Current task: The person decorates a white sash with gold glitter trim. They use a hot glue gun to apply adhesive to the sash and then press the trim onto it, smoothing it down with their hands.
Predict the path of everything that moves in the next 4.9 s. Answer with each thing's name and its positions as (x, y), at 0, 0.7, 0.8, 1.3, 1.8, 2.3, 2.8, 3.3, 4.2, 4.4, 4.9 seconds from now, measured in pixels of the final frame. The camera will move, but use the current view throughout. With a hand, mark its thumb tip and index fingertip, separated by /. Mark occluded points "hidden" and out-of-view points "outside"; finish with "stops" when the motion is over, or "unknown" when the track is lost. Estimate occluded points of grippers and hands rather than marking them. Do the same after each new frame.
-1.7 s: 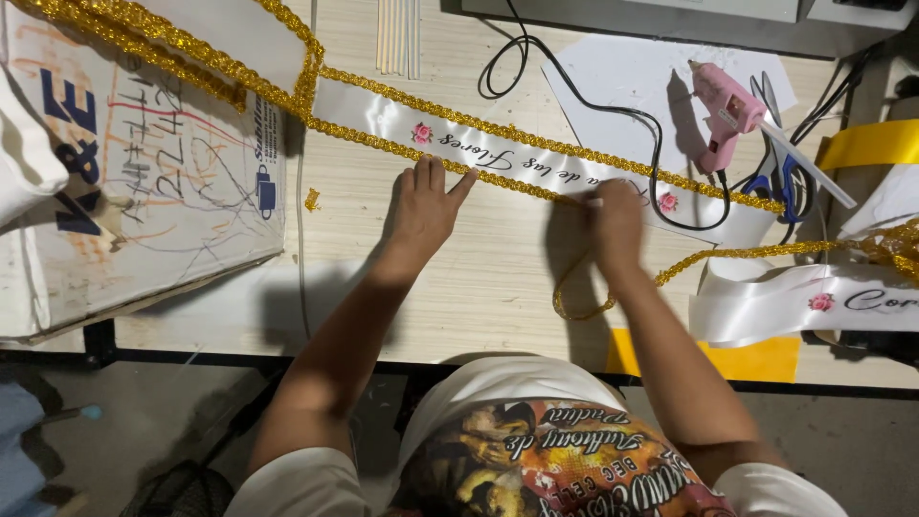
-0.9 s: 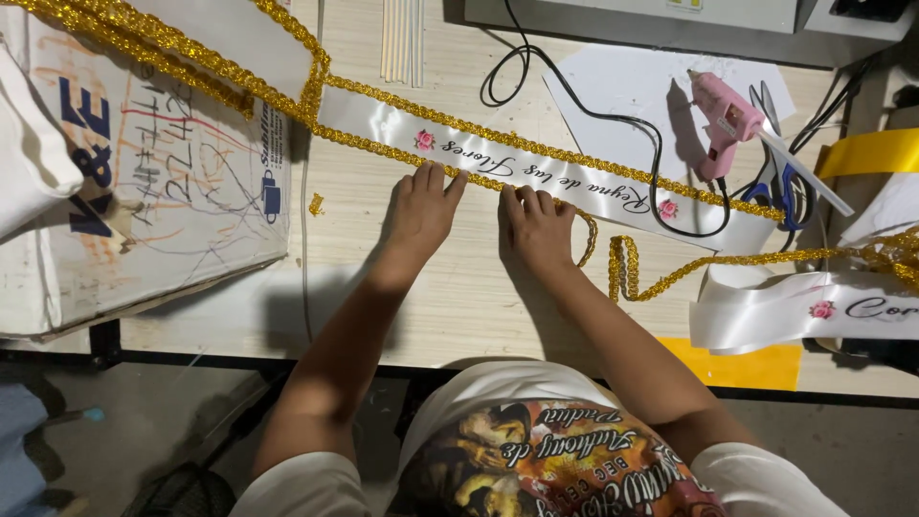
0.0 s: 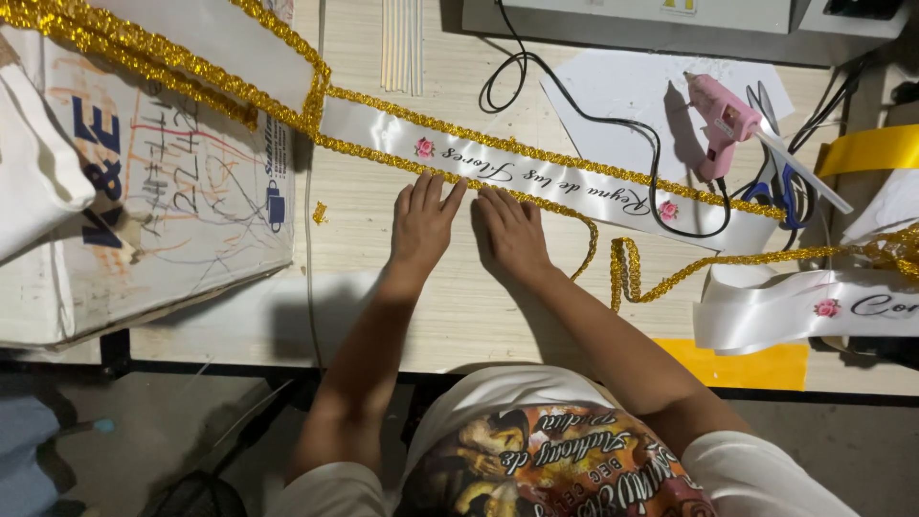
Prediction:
left hand: (443, 205)/(461, 177) (443, 202)/(465, 178) (442, 202)/(466, 178) (442, 205)/(465, 179) (440, 207)/(459, 180) (442, 208)/(455, 182) (443, 209)/(455, 181) (446, 208)/(457, 180) (442, 196)/(453, 178) (448, 190)/(458, 174) (452, 181)/(452, 159)
right hand: (486, 227)/(481, 195) (500, 232)/(505, 201) (503, 233)/(508, 200) (519, 237)/(527, 207) (530, 233)/(537, 206) (546, 230)/(548, 209) (475, 221)/(474, 195) (515, 236)/(514, 207) (589, 194)/(596, 175) (588, 197)/(589, 161) (591, 176)/(593, 166)

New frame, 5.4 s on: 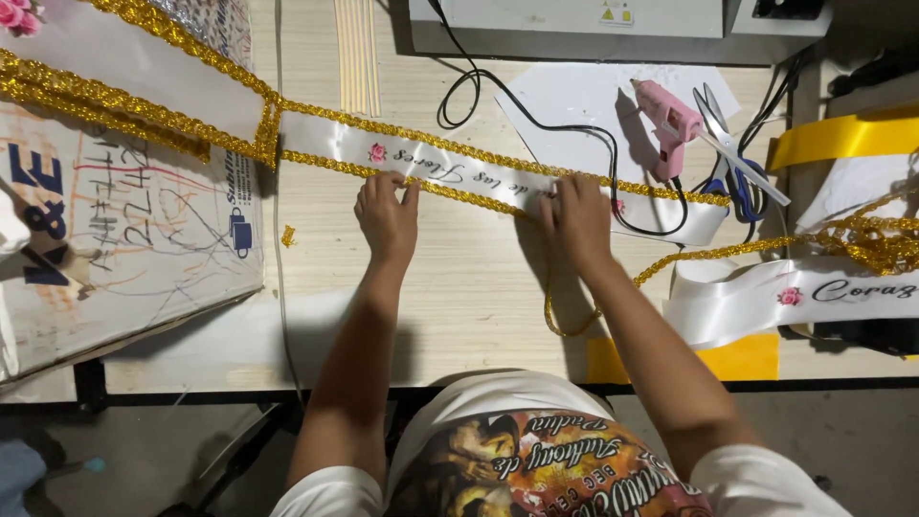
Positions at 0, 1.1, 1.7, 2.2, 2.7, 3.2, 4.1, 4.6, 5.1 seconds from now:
white "Reyna de las Flores" sash: (495, 180) (488, 182) (486, 183) (484, 184) (488, 181) (488, 181) (477, 171) stops
gold glitter trim: (549, 241) (517, 257) (498, 321) (481, 305) (478, 308) (477, 316) (475, 326) stops
pink hot glue gun: (671, 118) (671, 118) (671, 118) (671, 118) (658, 111) (755, 83) (527, 182) (516, 180) (516, 179)
left hand: (417, 186)/(402, 182) (428, 219)/(426, 213) (455, 220)/(445, 201) (476, 214)/(473, 202) (485, 239)/(479, 221) (425, 266)/(410, 271) (456, 191)/(463, 195) stops
right hand: (544, 204)/(555, 184) (561, 259)/(564, 247) (379, 338)/(367, 332) (656, 171)/(687, 173) (657, 127)/(673, 120) (733, 116)/(740, 87) (534, 195)/(531, 194) (524, 193)/(528, 193) (523, 193)/(534, 195)

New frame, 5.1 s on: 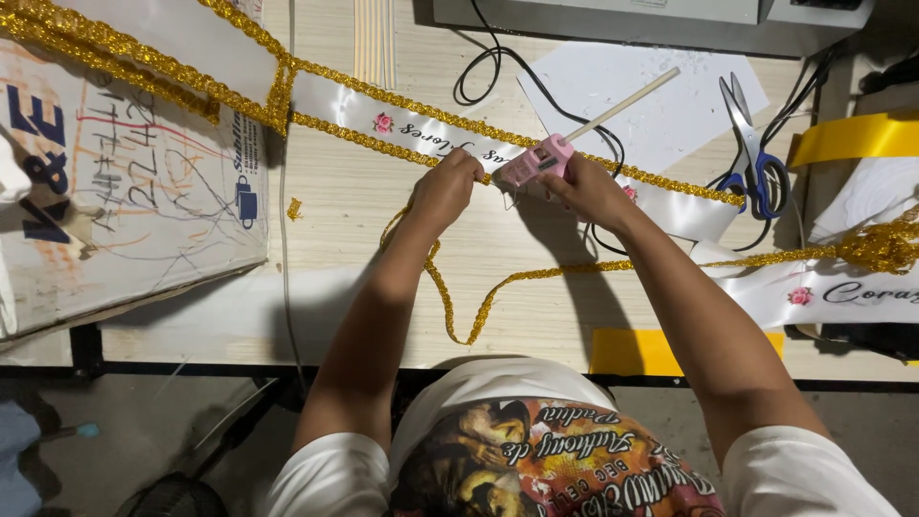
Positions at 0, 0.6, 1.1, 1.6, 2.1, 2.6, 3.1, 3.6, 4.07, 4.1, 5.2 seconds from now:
white "Reyna de las Flores" sash: (495, 154) (500, 156) (504, 160) (504, 163) (506, 163) (504, 164) (505, 169) (507, 164) stops
gold glitter trim: (482, 312) (482, 311) (484, 311) (485, 310) (485, 309) (486, 309) (488, 312) (486, 311) (479, 279) (479, 273) (537, 252)
pink hot glue gun: (538, 162) (563, 167) (584, 174) (603, 181) (615, 184) (642, 192) (727, 114) (734, 111) stops
left hand: (470, 172)/(476, 175) (469, 171)/(478, 175) (469, 172)/(477, 176) (471, 175)/(478, 178) (469, 176)/(477, 178) (468, 177)/(475, 182) (466, 206)/(453, 178) (429, 219)/(422, 216) (486, 237)/(486, 240) (480, 230)/(482, 239) (484, 205)/(498, 185)
right hand: (542, 178)/(552, 180) (565, 183)/(570, 188) (585, 190)/(592, 198) (601, 197)/(609, 210) (613, 201)/(622, 211) (639, 207)/(643, 202) (701, 133)/(710, 130) (546, 242)/(543, 239) (487, 212)/(483, 226) (491, 212)/(486, 225) (565, 214)/(568, 212)

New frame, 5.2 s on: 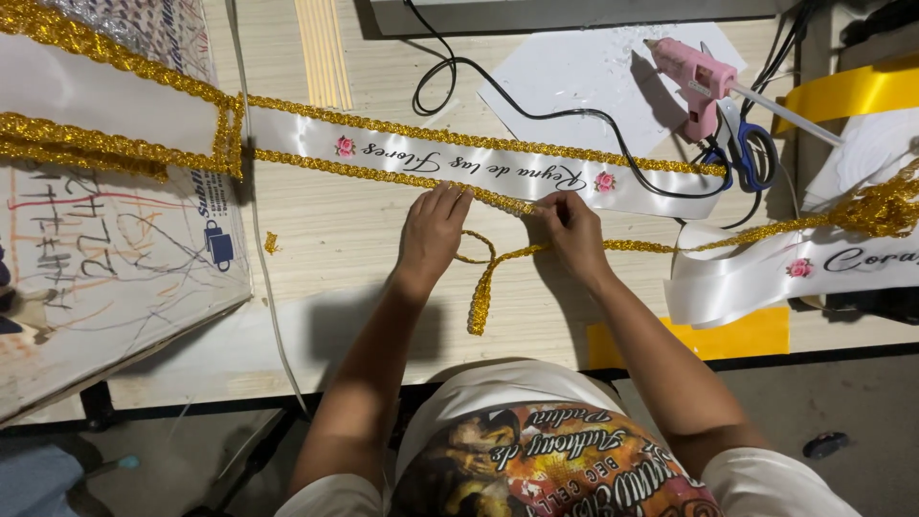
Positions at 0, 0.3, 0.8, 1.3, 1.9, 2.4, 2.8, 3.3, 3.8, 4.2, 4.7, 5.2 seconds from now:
gold glitter trim: (517, 251) (521, 244) (527, 247) (536, 243) (539, 241) (540, 241) (552, 229) (551, 226) (548, 225) (577, 220) stops
right hand: (541, 210)/(545, 206) (538, 205)/(545, 203) (540, 207)/(549, 204) (556, 202)/(562, 200) (555, 199)/(565, 200) (561, 204)/(576, 200) (580, 204)/(591, 204) (577, 212)/(584, 207) (561, 222)/(559, 201) (502, 233)/(501, 204) (491, 220)/(492, 193) (493, 223)/(493, 191)

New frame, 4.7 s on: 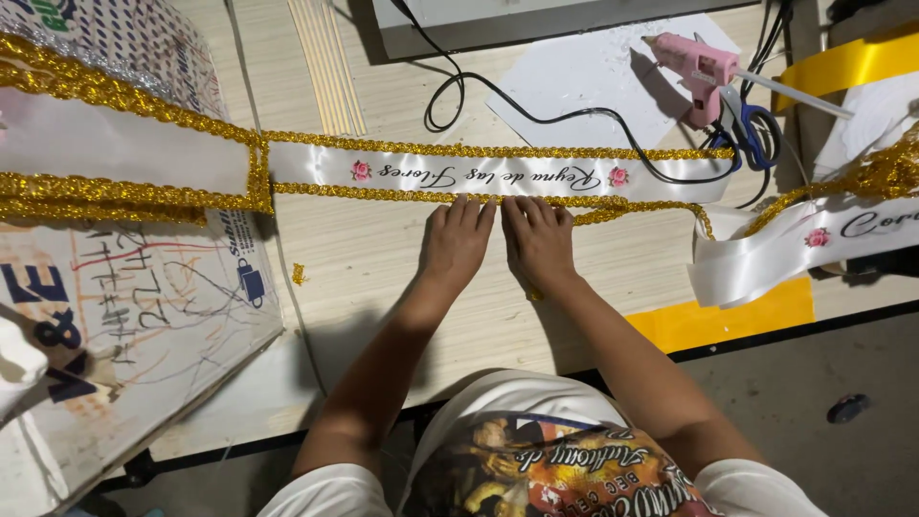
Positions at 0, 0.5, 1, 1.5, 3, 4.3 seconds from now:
gold glitter trim: (593, 214) (593, 209) (611, 206) (634, 208) (631, 204) (657, 217)
right hand: (510, 224)/(509, 197) (513, 227)/(510, 195) (537, 230)/(540, 200) (573, 232)/(571, 203) (562, 226)/(565, 201) (546, 232)/(548, 206)

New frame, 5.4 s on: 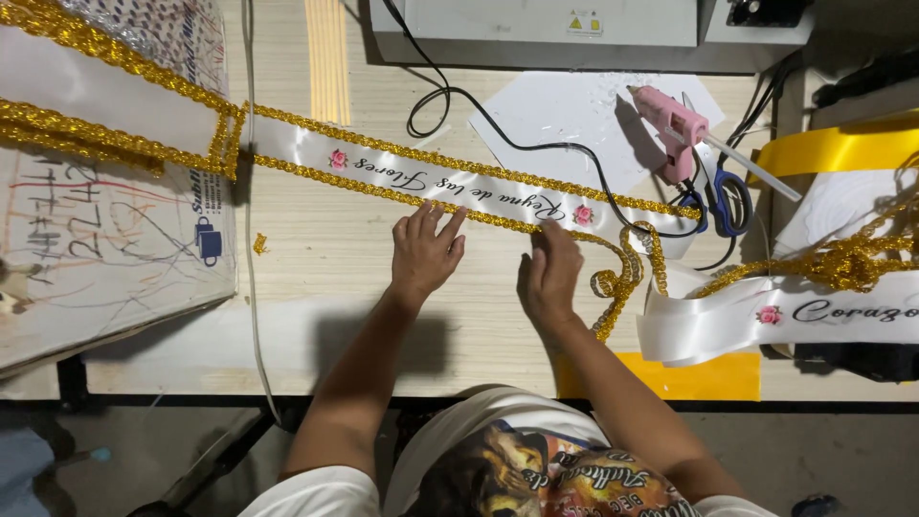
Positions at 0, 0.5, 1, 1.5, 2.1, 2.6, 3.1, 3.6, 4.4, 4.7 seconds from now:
white "Reyna de las Flores" sash: (462, 188) (461, 189) (461, 189) (461, 186) (456, 185) (365, 139) (361, 142) (371, 156) (381, 156) (381, 156)
gold glitter trim: (623, 257) (617, 260) (614, 261) (621, 259) (615, 263) (606, 239) (570, 251) (596, 238) (570, 281) (513, 278)
left hand: (460, 237)/(462, 210) (460, 236)/(461, 208) (460, 236)/(459, 208) (389, 195)/(370, 180) (312, 139)/(316, 146) (194, 66)/(189, 53) (238, 126)/(204, 126) (430, 199)/(427, 192) (462, 203)/(454, 198) (521, 235)/(520, 217)
right hand: (533, 252)/(538, 225) (471, 254)/(475, 225) (516, 257)/(524, 232) (553, 248)/(560, 255) (552, 248)/(557, 247) (569, 250)/(573, 234) (545, 256)/(570, 244) (569, 243)/(577, 236) (564, 287)/(567, 262) (493, 292)/(495, 269)

